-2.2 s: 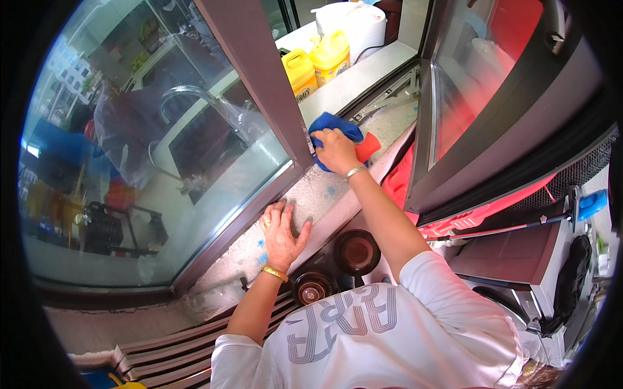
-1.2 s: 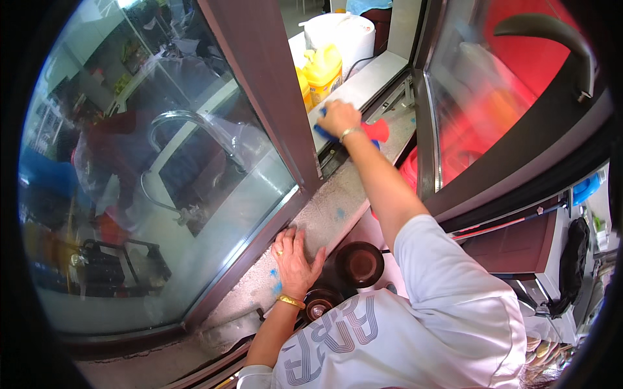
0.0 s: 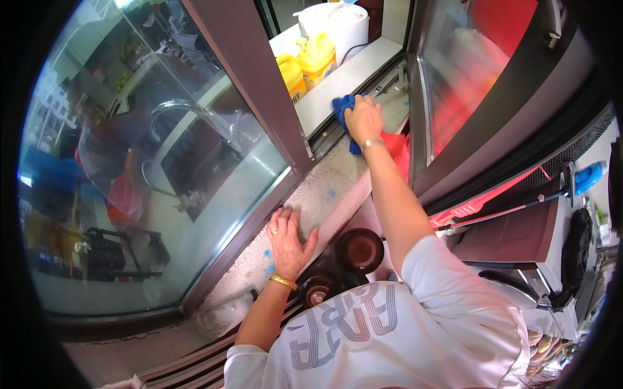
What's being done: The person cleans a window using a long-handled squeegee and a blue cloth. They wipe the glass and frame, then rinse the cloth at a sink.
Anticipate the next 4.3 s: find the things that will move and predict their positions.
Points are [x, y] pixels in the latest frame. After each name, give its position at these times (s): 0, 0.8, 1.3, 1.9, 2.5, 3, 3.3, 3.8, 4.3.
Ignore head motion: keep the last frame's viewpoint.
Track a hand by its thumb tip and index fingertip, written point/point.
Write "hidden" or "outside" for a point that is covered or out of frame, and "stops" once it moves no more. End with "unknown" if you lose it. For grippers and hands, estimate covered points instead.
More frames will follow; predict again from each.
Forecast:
blue cloth: [346, 115] [352, 150] [340, 139] [340, 163] [318, 206] [346, 130] [342, 141] [371, 116] [393, 76]
small red plastic scraper: [393, 143] [378, 168] [378, 146] [378, 174] [360, 215] [349, 205] [363, 180] [363, 161] [397, 106]
left hand: [314, 232]/[298, 212] [313, 231]/[297, 211] [316, 231]/[299, 211] [314, 230]/[297, 211] [318, 219]/[318, 205] [346, 148]/[348, 129] [372, 118]/[373, 114] [380, 88]/[380, 91] [389, 52]/[387, 51]
right hand: [347, 114]/[351, 105] [327, 168]/[320, 162] [329, 144]/[328, 142] [327, 176]/[325, 172] [322, 243]/[313, 208] [471, 174]/[471, 168] [452, 165]/[455, 146] [450, 158]/[459, 140] [452, 165]/[461, 146]

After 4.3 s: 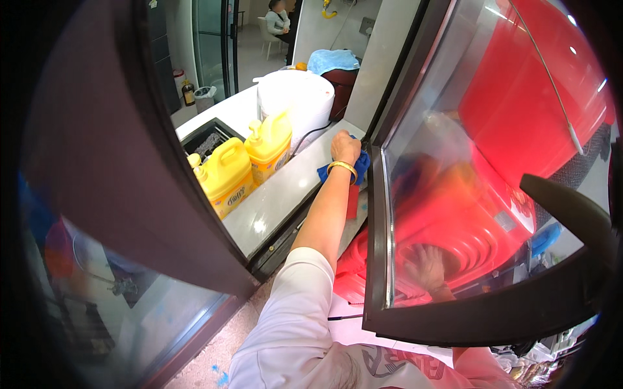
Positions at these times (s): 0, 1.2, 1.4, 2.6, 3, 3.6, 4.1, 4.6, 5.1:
blue cloth: [352, 167] [357, 185] [357, 180] [360, 169] [391, 110] [357, 163] [359, 164] [358, 170] [348, 175]
small red plastic scraper: [352, 201] [363, 184] [361, 182] [361, 170] [388, 144] [368, 163] [363, 191] [365, 196] [362, 201]
left hand: [352, 140]/[350, 138] [369, 140]/[367, 142] [363, 131]/[366, 129] [366, 137]/[366, 139] [389, 91]/[388, 85] [359, 152]/[361, 145] [365, 154]/[368, 146] [368, 162]/[364, 149] [360, 170]/[352, 165]

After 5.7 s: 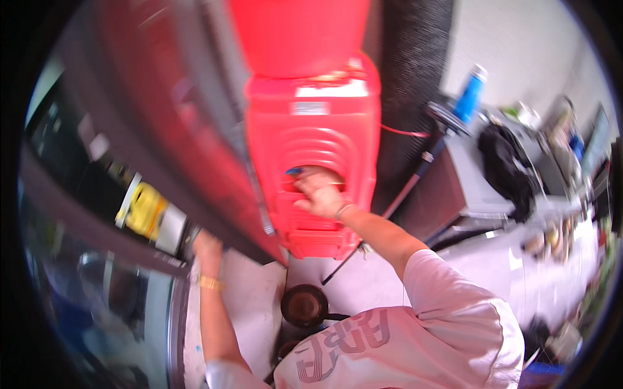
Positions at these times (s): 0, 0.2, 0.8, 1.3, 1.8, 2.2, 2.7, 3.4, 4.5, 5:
blue cloth: [241, 247] [249, 282] [444, 263] [523, 256] [558, 219] [552, 180] [538, 166] [535, 165] [538, 170] [539, 177]
small red plastic scraper: [228, 239] [220, 268] [432, 243] [518, 241] [553, 205] [547, 168] [533, 156] [530, 158] hidden hidden
left hand: [216, 228]/[216, 227] [232, 284]/[240, 277] [433, 260]/[430, 269] [520, 248]/[520, 254] [555, 207]/[556, 213] [550, 170]/[552, 173] [535, 156]/[536, 159] [531, 156]/[532, 158] [530, 153]/[531, 156] [533, 162]/[532, 164]
right hand: [301, 205]/[300, 182] [324, 265]/[318, 238] [455, 254]/[451, 243] [531, 259]/[533, 250] [563, 221]/[566, 216] [561, 180]/[561, 178] [542, 138]/[543, 137] [535, 138]/[533, 139] [545, 160]/[542, 164] [541, 160]/[539, 161]

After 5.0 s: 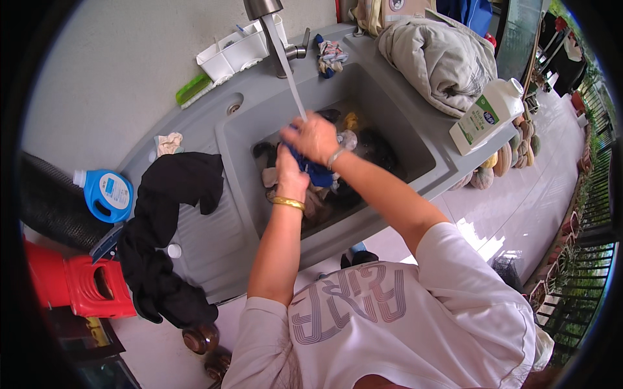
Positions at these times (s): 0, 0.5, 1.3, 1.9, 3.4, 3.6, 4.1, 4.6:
blue cloth: [310, 160] [311, 162] [307, 162] [307, 139] [281, 142] [286, 135] [265, 141] [294, 111]
left hand: [281, 139]/[292, 135] [288, 132]/[286, 128] [284, 124]/[292, 123] [295, 107]/[282, 98] [261, 124]/[281, 116] [264, 126]/[278, 118] [253, 134]/[269, 131] [272, 127]/[290, 122]
right hand: [285, 132]/[294, 128] [299, 118]/[307, 112] [291, 137]/[298, 136] [306, 120]/[300, 117] [264, 140]/[273, 134] [251, 156]/[264, 151] [262, 159]/[274, 154] [274, 95]/[280, 90]

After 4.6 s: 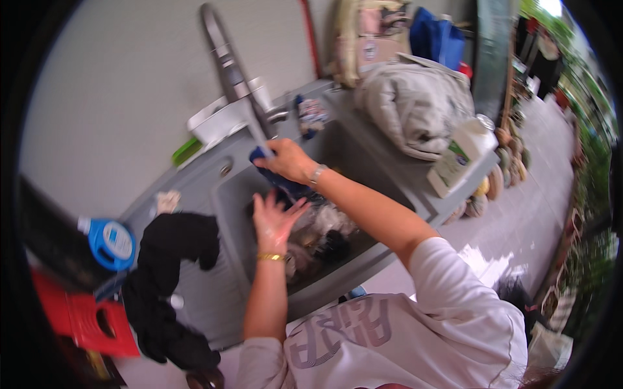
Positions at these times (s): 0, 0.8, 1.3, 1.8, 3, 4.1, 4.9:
blue cloth: [277, 177] [296, 162] [269, 185] [266, 177] [197, 173] [240, 178] [271, 189]
small red plastic scraper: hidden hidden hidden hidden [311, 167] hidden [192, 289]
left hand: [259, 191]/[276, 184] [281, 172]/[279, 169] [241, 159]/[234, 158] [228, 155]/[225, 146] [159, 108]/[161, 105] [193, 121]/[197, 124] [249, 163]/[259, 162]
right hand: [258, 164]/[263, 157] [282, 124]/[284, 128] [255, 149]/[254, 137] [270, 115]/[270, 111] [305, 171]/[307, 168] [254, 156]/[254, 156] [280, 206]/[275, 188]

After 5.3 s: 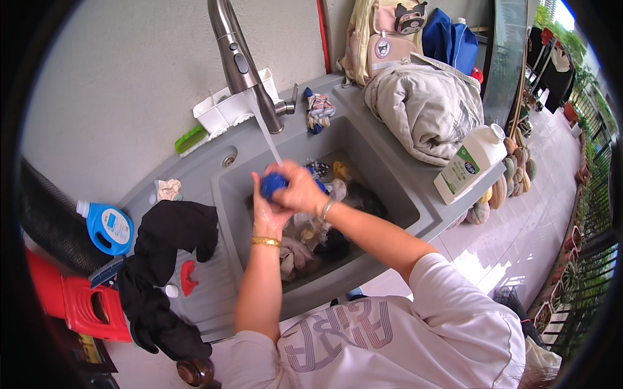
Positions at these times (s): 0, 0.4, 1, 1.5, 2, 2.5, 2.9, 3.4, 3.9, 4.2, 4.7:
blue cloth: [276, 185] [288, 184] [301, 198] [282, 216] [275, 216] [288, 201] [299, 194] [268, 206] [276, 193] [300, 185] [279, 201]
left hand: [250, 176]/[277, 176] [290, 179]/[297, 173] [288, 187]/[298, 182] [280, 195]/[289, 186] [260, 190]/[286, 181] [279, 183]/[293, 177] [287, 191]/[295, 184] [271, 182]/[285, 172] [264, 190]/[278, 183] [277, 181]/[294, 177] [274, 182]/[284, 177]
right hand: [276, 192]/[271, 176] [275, 156]/[282, 158] [289, 159]/[294, 163] [264, 195]/[270, 194] [263, 197]/[270, 204] [281, 191]/[289, 186] [283, 154]/[291, 157] [269, 172]/[271, 170] [266, 198]/[277, 193] [284, 148]/[291, 152] [266, 180]/[277, 185]

